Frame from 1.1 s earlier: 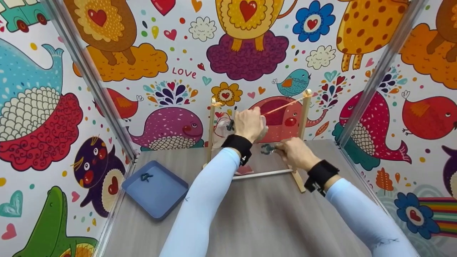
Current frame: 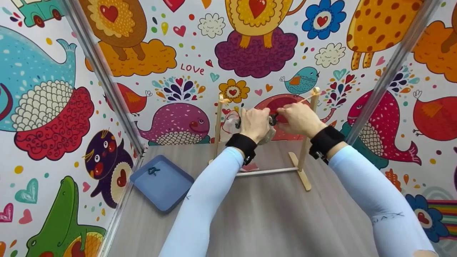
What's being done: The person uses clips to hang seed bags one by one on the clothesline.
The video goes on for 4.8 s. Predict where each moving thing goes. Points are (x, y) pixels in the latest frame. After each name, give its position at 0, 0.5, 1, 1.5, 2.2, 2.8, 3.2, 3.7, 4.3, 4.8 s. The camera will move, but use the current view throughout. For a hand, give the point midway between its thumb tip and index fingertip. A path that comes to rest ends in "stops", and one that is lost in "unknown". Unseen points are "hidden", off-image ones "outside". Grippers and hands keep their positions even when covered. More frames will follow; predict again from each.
dark green clip: (153, 171) (153, 171) (153, 171) (153, 171) (153, 171) (164, 174) (171, 176) (180, 178) (238, 169) (260, 170)
left hand: (266, 120) (243, 124) (180, 160) (165, 187) (162, 183) (163, 180) (169, 183) (180, 182) (239, 174) (257, 171)
right hand: (278, 124) (284, 136) (278, 157) (279, 170) (282, 175) (284, 179) (279, 183) (278, 182) (260, 173) (261, 173)

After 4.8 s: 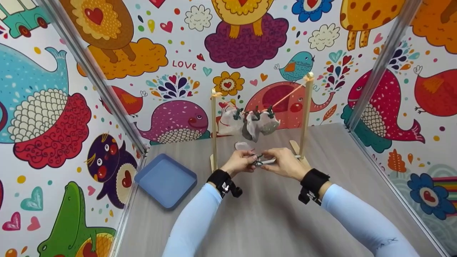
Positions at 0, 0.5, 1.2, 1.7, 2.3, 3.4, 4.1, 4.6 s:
dark green clip: (258, 161) (272, 160) (278, 166) (278, 167) (281, 168) (286, 173) (290, 163) (293, 110)
pink and white seed bag: (244, 149) (244, 149) (244, 149) (244, 149) (250, 150) (256, 196) (295, 115) (279, 115)
left hand: (257, 162) (249, 164) (249, 171) (251, 172) (254, 170) (258, 187) (292, 112) (274, 107)
right hand: (261, 164) (276, 165) (284, 171) (285, 172) (288, 174) (294, 177) (296, 167) (297, 119)

